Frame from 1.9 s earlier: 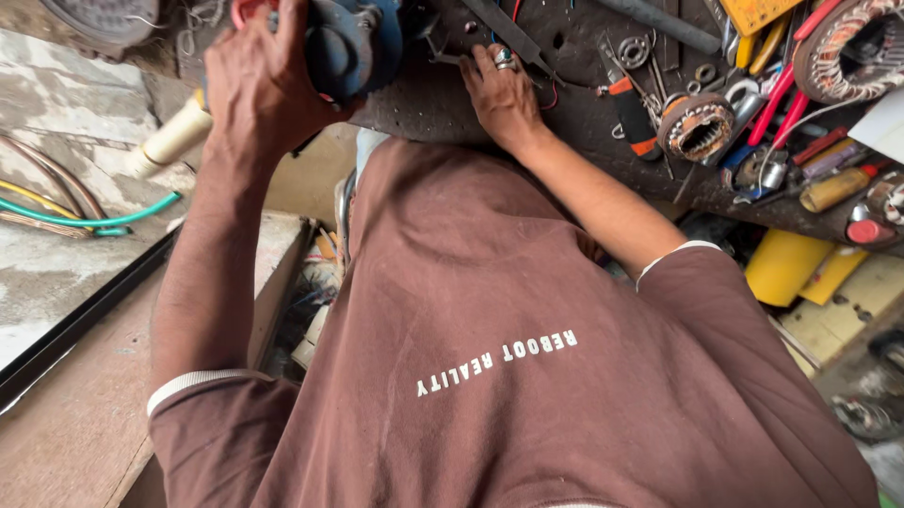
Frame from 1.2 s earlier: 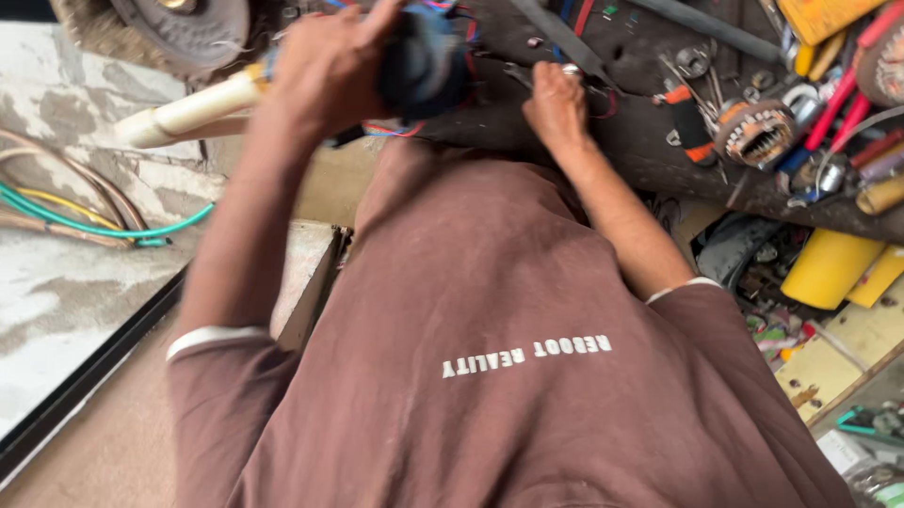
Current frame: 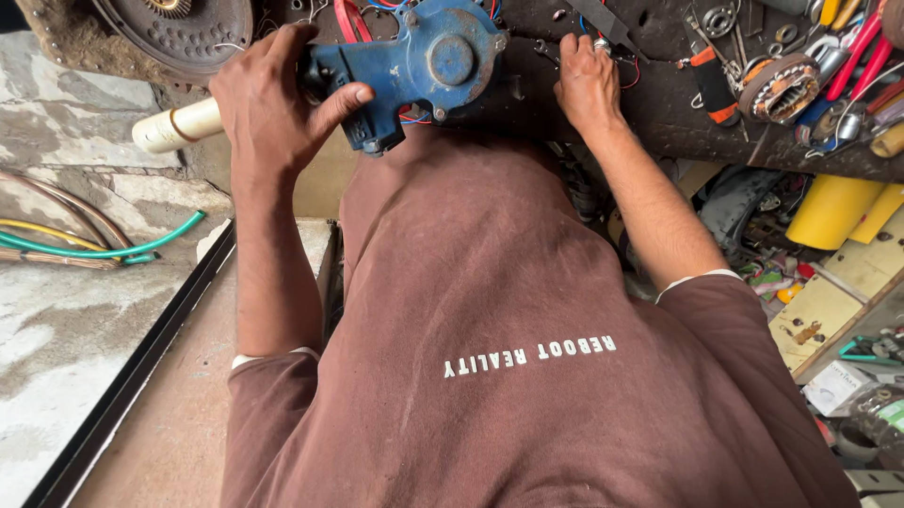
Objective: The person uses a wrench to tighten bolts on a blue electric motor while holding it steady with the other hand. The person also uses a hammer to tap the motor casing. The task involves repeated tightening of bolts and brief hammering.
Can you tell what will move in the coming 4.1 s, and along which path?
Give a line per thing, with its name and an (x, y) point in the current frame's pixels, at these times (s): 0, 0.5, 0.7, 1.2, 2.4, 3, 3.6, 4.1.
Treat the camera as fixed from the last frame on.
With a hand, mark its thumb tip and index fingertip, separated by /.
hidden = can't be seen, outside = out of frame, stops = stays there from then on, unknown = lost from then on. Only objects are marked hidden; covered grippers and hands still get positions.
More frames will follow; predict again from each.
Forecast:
blue electric pump motor with cream pipe: (421, 63) (416, 68) (415, 67) (406, 74) (405, 74) (399, 82) (383, 86) (401, 75)
small steel wrench: (554, 58) (551, 70) (552, 71) (546, 70) (520, 56) (454, 111) hidden hidden
left hand: (376, 100)/(308, 42) (356, 79)/(300, 35) (356, 78)/(299, 29) (356, 64)/(308, 21) (423, 109)/(394, 19) (384, 177)/(325, 49) (361, 177)/(314, 53) (385, 152)/(327, 31)
right hand: (568, 79)/(572, 55) (561, 85)/(568, 69) (560, 94)/(564, 66) (555, 79)/(559, 67) (512, 49)/(525, 43) (473, 78)/(449, 108) (518, 64)/(512, 75) unknown

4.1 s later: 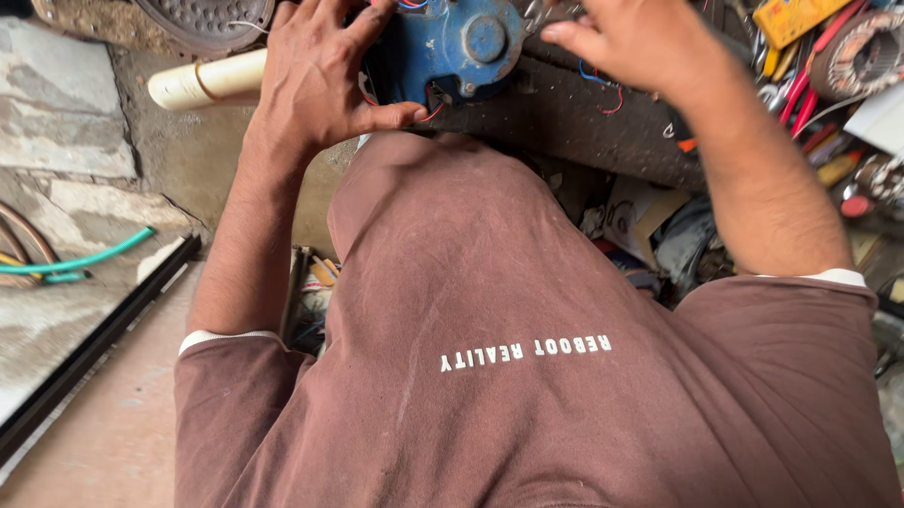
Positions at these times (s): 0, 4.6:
blue electric pump motor with cream pipe: (449, 48) outside
left hand: (425, 121)/(384, 1) (440, 25)/(421, 27)

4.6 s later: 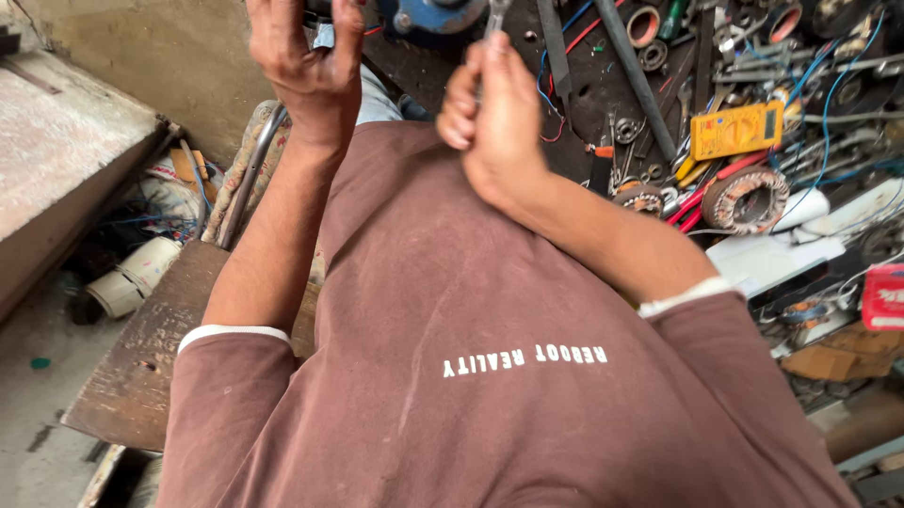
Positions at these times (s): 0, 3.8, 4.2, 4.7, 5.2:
blue electric pump motor with cream pipe: (424, 14) (442, 20) (455, 11) (417, 10) (474, 61)
small steel wrench: (492, 34) (431, 93) (489, 86) (540, 79) (584, 74)
left hand: outside (389, 23)/outside (407, 34)/outside outside (429, 47)/(399, 3)
right hand: (504, 37)/(477, 67) (444, 67)/(452, 92) outside/(569, 3) outside/(519, 5) (579, 87)/(554, 84)

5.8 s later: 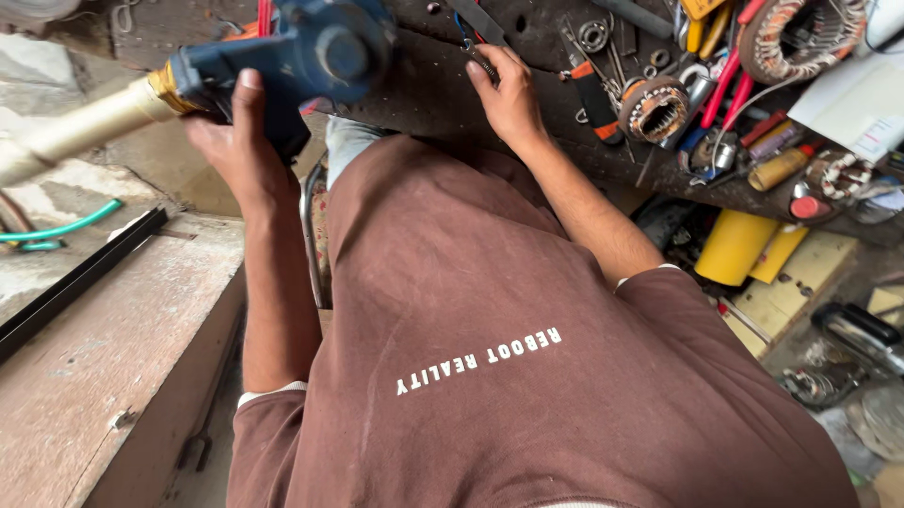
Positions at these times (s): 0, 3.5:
small steel wrench: (482, 62) (418, 6)
left hand: (248, 76)/(215, 63) (267, 68)/(247, 61)
right hand: (472, 66)/(476, 53) (421, 20)/outside

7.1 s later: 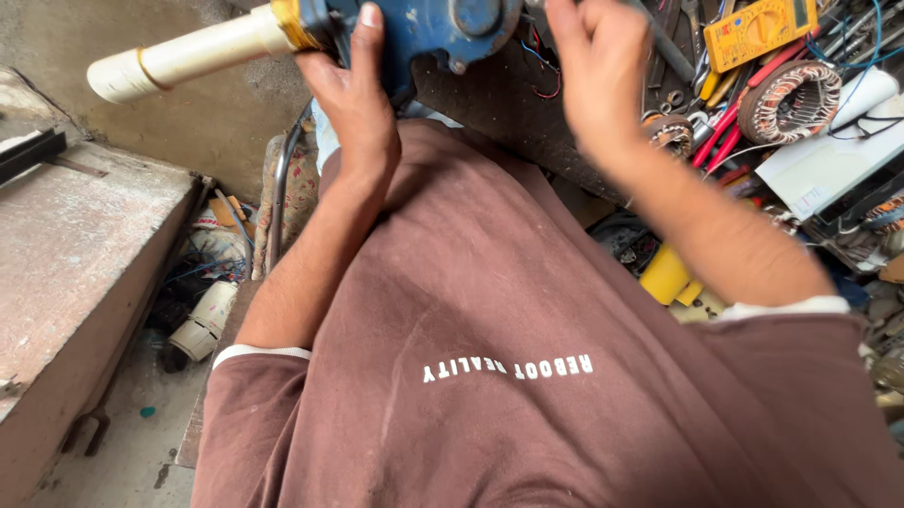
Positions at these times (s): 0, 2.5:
small steel wrench: (544, 7) (583, 17)
left hand: (368, 18)/(332, 1) (383, 33)/(352, 15)
right hand: (550, 4)/(570, 58) (550, 9)/(597, 26)

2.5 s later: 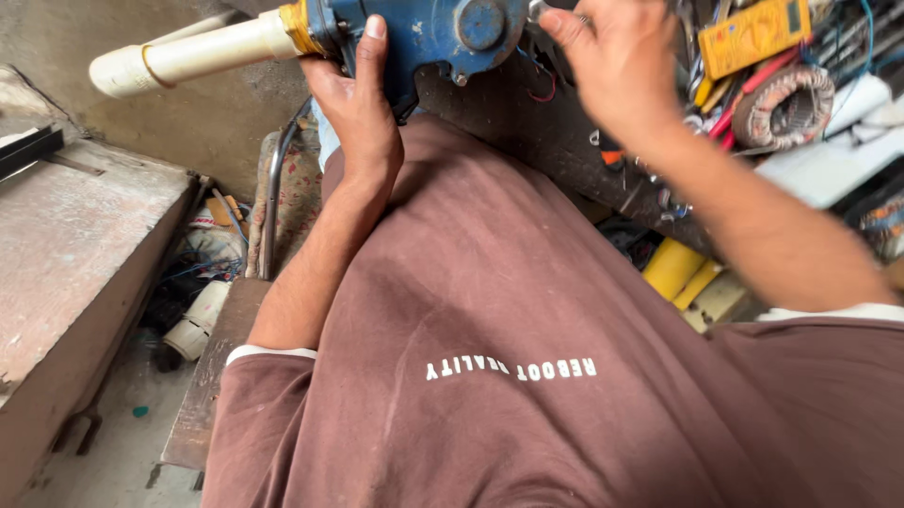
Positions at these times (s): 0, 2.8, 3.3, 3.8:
blue electric pump motor with cream pipe: (441, 31) (460, 12) (457, 18) (460, 10)
small steel wrench: (568, 17) hidden hidden outside
left hand: (371, 30)/(340, 11) (396, 23)/(351, 1) (389, 15)/outside (386, 18)/(346, 3)

